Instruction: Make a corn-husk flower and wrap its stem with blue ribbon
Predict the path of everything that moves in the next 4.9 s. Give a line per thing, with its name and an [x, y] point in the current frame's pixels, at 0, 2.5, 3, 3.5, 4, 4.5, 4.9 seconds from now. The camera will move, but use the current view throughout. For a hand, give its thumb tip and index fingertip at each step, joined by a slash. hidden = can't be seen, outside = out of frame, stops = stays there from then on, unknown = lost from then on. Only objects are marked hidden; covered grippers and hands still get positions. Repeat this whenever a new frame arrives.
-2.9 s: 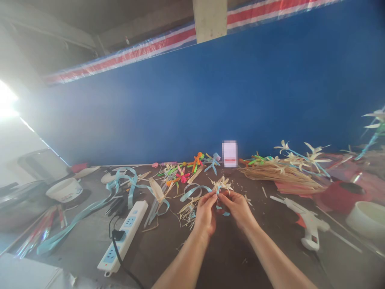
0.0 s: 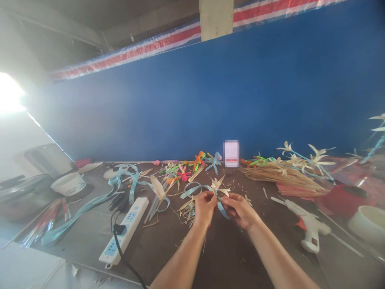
corn-husk flower with stem: [217, 187] [214, 178] [223, 176] [222, 179] [230, 190] [239, 197] [239, 196]
light blue ribbon strip: [221, 210] [226, 206] [234, 205] [234, 208] [238, 238] [246, 241] [245, 239]
left hand: [218, 196]/[218, 196] [220, 188]/[219, 190] [229, 185]/[227, 188] [230, 190]/[229, 193] [233, 199]/[235, 204] [240, 204]/[241, 208] [240, 204]/[241, 208]

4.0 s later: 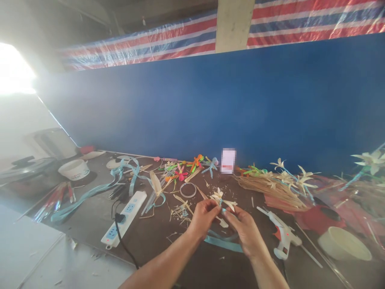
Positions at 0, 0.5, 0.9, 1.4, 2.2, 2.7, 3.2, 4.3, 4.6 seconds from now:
corn-husk flower with stem: [220, 199] [227, 205] [227, 205] [224, 206] [200, 190] [214, 197] [220, 199] [222, 195] [231, 196]
light blue ribbon strip: [220, 241] [226, 243] [226, 242] [224, 242] [201, 240] [207, 260] [211, 267] [223, 264] [221, 264]
left hand: [221, 207]/[222, 211] [227, 212]/[227, 215] [227, 212]/[227, 215] [226, 211]/[228, 215] [205, 195]/[205, 196] [217, 203]/[220, 206] [219, 203]/[222, 205] [225, 202]/[223, 204] [229, 204]/[229, 203]

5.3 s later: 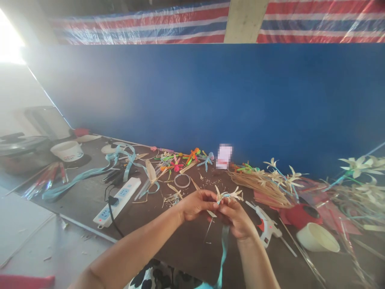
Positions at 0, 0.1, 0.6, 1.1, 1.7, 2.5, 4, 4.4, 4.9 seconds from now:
corn-husk flower with stem: [226, 196] [227, 198] [220, 194] [218, 197] [212, 193] [215, 194] [217, 197] [214, 199] [210, 198]
light blue ribbon strip: [224, 249] [224, 250] [229, 254] [228, 255] [224, 257] [223, 259] stops
left hand: [219, 207]/[219, 204] [219, 208]/[220, 205] [218, 211]/[219, 210] [216, 212]/[217, 212] [217, 204]/[217, 205] [219, 207]/[216, 204] [210, 205]/[212, 204] [210, 207]/[212, 206] [210, 208]/[211, 207]
right hand: [218, 206]/[221, 206] [217, 208]/[220, 209] [220, 213]/[220, 213] [222, 213]/[221, 215] [217, 207]/[217, 209] [216, 209]/[216, 209] [215, 206]/[214, 202] [215, 208]/[212, 204] [213, 210]/[209, 201]

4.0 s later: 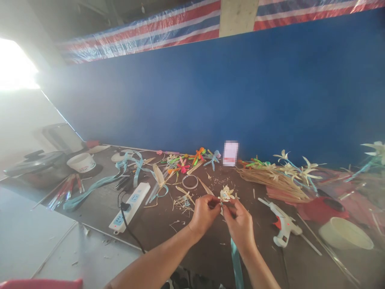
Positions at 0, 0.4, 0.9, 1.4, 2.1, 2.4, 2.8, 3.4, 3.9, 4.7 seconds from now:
corn-husk flower with stem: [226, 196] [223, 198] [219, 198] [216, 190] [217, 192] [217, 195] [216, 195] [209, 190] [215, 194] [222, 198]
left hand: [220, 205]/[222, 204] [220, 207]/[222, 206] [219, 208]/[220, 207] [218, 202]/[219, 204] [216, 203]/[217, 204] [216, 205]/[218, 207] [216, 206]/[217, 207] [211, 202]/[211, 204] [218, 207]/[218, 209] [218, 210]/[217, 208]
right hand: [225, 206]/[224, 201] [224, 208]/[221, 204] [223, 210]/[218, 201] [223, 206]/[222, 199] [220, 208]/[218, 211] [220, 210]/[219, 215] [220, 211]/[219, 217] [224, 214]/[223, 218] [220, 208]/[219, 208] [221, 212]/[222, 214]

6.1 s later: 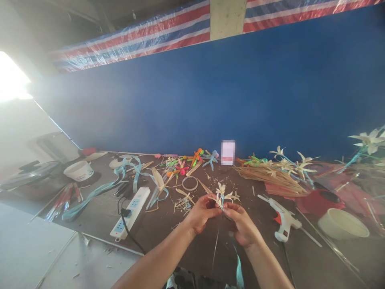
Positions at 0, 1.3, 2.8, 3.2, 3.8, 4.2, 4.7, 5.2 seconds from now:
light blue ribbon strip: [238, 263] [232, 256] [233, 257] [233, 257] [237, 259] [238, 262] stops
left hand: [224, 212]/[220, 204] [221, 205]/[221, 207] [223, 205]/[221, 202] [223, 205]/[224, 203] [223, 207]/[221, 208] [221, 210]/[220, 211] [221, 208]/[218, 205] [224, 207]/[219, 200]

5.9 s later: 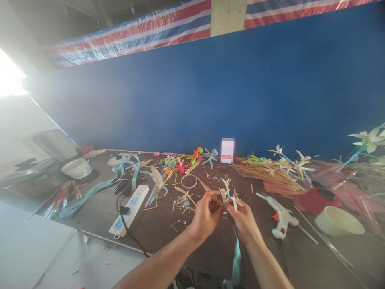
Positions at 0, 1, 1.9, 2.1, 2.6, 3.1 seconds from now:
corn-husk flower with stem: [229, 195] [221, 196] [216, 192] [216, 192] [217, 192] [220, 193]
left hand: [223, 208]/[220, 195] [222, 209]/[221, 204] [217, 202]/[216, 202] [215, 202]/[217, 203] stops
right hand: [223, 203]/[227, 207] [223, 206]/[223, 210] [221, 205]/[223, 210] [219, 206]/[221, 210] [220, 205]/[219, 208] [220, 202]/[219, 203]

